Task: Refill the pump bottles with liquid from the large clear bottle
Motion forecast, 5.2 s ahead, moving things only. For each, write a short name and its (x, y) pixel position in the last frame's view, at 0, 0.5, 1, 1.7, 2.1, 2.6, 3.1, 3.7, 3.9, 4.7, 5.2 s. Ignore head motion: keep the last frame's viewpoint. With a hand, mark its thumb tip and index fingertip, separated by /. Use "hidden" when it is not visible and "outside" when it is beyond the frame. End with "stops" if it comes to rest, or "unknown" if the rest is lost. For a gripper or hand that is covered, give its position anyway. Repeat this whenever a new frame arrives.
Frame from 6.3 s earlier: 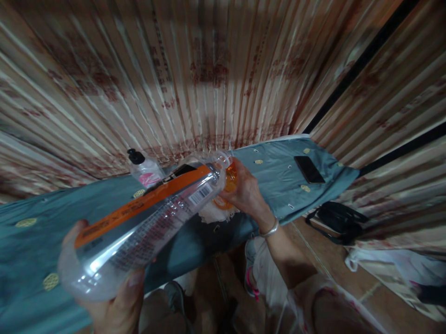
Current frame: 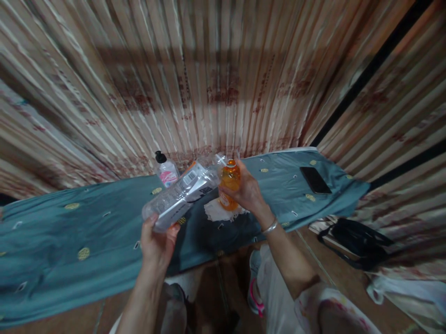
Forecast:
large clear bottle with orange and silver label: (185, 194) (190, 194) (186, 196) (180, 199) (168, 196) (167, 201) stops
orange translucent soap bottle: (231, 185) (232, 184) (233, 179) (229, 188) (229, 188) (229, 188) (229, 188) (231, 185) (231, 183) (221, 184) (213, 190)
white tissue: (223, 212) (223, 212) (223, 212) (223, 212) (223, 212) (223, 212) (223, 212) (223, 212) (223, 212) (236, 205) (233, 202)
left hand: (161, 212)/(160, 201) (165, 212)/(172, 205) unknown
right hand: (220, 188)/(233, 159) (221, 189)/(239, 157) (196, 219)/(215, 171) (164, 205)/(189, 171) (154, 210)/(178, 174) (151, 221)/(176, 175) (254, 170)/(258, 150) (243, 185)/(242, 183) (237, 184)/(235, 186) (242, 196)/(242, 192) (236, 196)/(239, 198)

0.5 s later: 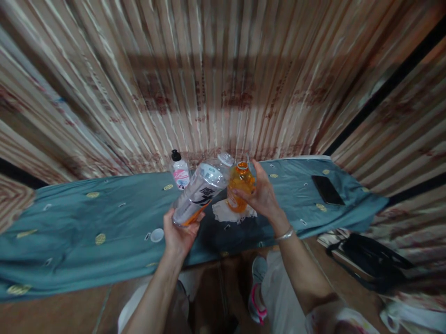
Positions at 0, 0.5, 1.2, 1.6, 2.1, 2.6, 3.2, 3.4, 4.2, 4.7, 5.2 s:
large clear bottle with orange and silver label: (201, 192) (197, 194) (191, 196) (179, 193) (178, 197) stops
orange translucent soap bottle: (240, 186) (243, 181) (239, 190) (239, 190) (239, 190) (239, 190) (241, 187) (241, 185) (231, 185) (223, 191) (229, 191)
white tissue: (231, 213) (231, 213) (231, 213) (231, 213) (231, 213) (231, 213) (231, 213) (231, 213) (244, 208) (241, 204) (250, 177)
right hand: (231, 190)/(250, 159) (207, 216)/(227, 172) (176, 200)/(201, 170) (167, 205)/(190, 172) (164, 215)/(189, 173) (266, 173)/(271, 154) (251, 188)/(251, 186) (246, 187)/(244, 188) (249, 199)/(250, 195) (243, 199)/(247, 200) (254, 171)/(253, 171)

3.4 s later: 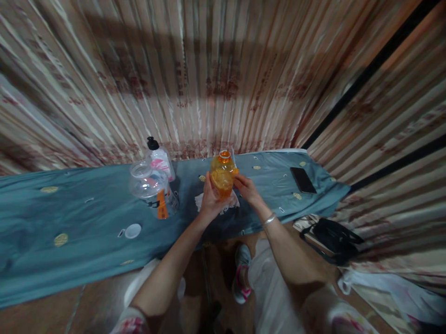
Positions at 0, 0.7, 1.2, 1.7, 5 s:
orange translucent soap bottle: (223, 176) (213, 176) (205, 182) (211, 183) (214, 180)
white tissue: (222, 203) (227, 199) (224, 196) (231, 167) (216, 206)
left hand: (233, 200)/(210, 171) (227, 191)/(208, 174) (220, 198)/(200, 181) (223, 199)/(204, 179) (214, 199)/(204, 177)
right hand: (229, 178)/(227, 180) (233, 191)/(233, 187) (227, 191)/(230, 192) (237, 162)/(235, 162) (224, 180)/(219, 175)

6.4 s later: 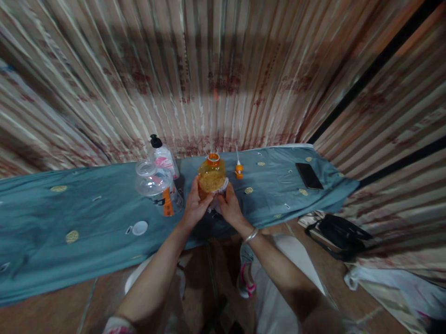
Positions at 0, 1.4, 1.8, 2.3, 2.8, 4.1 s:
orange translucent soap bottle: (212, 176) (196, 175) (198, 174) (204, 175) hidden (208, 178)
white tissue: (219, 196) (219, 202) (222, 214) (227, 206) (231, 200) (230, 200)
orange pump head with tube: (239, 169) (239, 169) (239, 169) (239, 169) (239, 169) (291, 150)
left hand: (214, 192)/(203, 175) (209, 182)/(194, 176) (205, 176)/(196, 172) (214, 185)/(200, 176) unknown
right hand: (218, 196)/(219, 178) (211, 179)/(209, 183) (220, 182)/(208, 189) unknown

